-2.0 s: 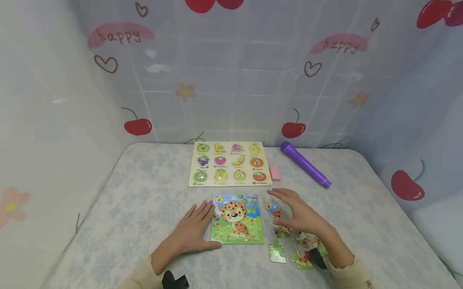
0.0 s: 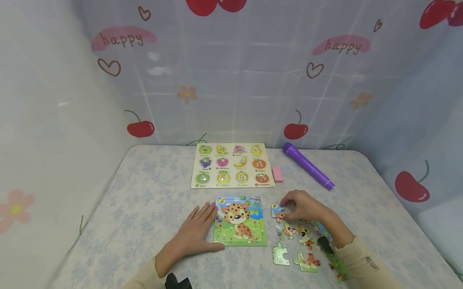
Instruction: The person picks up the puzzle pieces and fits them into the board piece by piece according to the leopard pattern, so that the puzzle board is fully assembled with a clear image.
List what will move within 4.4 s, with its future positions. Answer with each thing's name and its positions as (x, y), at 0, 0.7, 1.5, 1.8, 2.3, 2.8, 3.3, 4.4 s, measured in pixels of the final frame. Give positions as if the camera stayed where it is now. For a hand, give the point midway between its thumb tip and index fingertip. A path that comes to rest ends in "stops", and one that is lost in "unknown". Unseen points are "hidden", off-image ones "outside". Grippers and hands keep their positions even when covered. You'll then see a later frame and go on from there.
jigsaw corner piece with sky and leopard ear: (279, 212) (273, 211) (238, 207) (228, 207) stops
right hand: (283, 213) (278, 212) (246, 207) (235, 208) (229, 207) (230, 205) (228, 205) (250, 207)

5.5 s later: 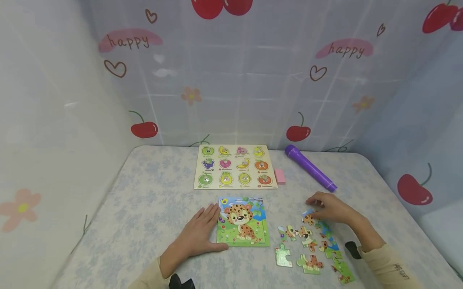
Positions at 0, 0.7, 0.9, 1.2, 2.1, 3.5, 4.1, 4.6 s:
right hand: (309, 210) (315, 215) (315, 215) (314, 216) stops

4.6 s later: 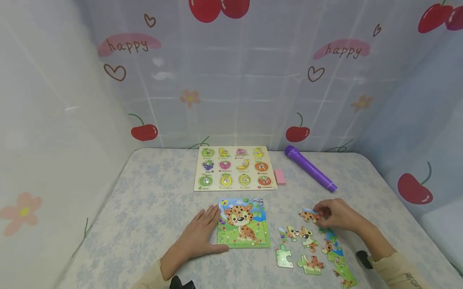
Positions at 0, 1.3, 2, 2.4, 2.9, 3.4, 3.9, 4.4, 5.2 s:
jigsaw piece with spotted leopard forehead: (309, 216) (261, 208) (247, 208) (241, 209) stops
right hand: (316, 218) (270, 208) (253, 209) (248, 210) stops

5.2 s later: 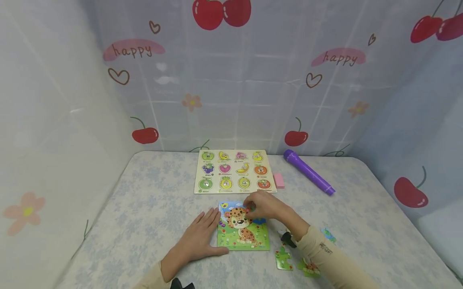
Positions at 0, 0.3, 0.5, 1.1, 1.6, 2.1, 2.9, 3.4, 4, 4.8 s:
right hand: (246, 214) (248, 213) (251, 214) (272, 219) (291, 224) (311, 231) (325, 239) (327, 237) (325, 237) (329, 236)

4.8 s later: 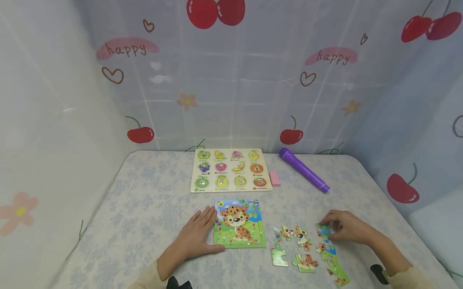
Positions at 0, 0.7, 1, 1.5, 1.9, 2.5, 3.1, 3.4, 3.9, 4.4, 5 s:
blue and green jigsaw corner piece: (324, 231) (325, 231) (324, 231) (324, 230) (324, 229) (323, 227) (310, 222) (295, 218) (268, 213) (254, 211) (252, 210)
right hand: (324, 233) (327, 233) (327, 233) (327, 230) (328, 230) (326, 229) (313, 222) (298, 218) (272, 214) (258, 211) (254, 210)

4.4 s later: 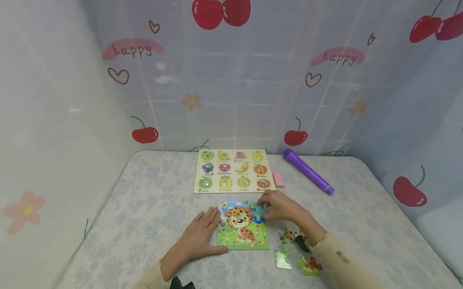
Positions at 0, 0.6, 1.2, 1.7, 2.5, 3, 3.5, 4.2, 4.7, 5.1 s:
right hand: (262, 212) (257, 211) (256, 211) (257, 212) (263, 209) (273, 218) (280, 229) (289, 237) stops

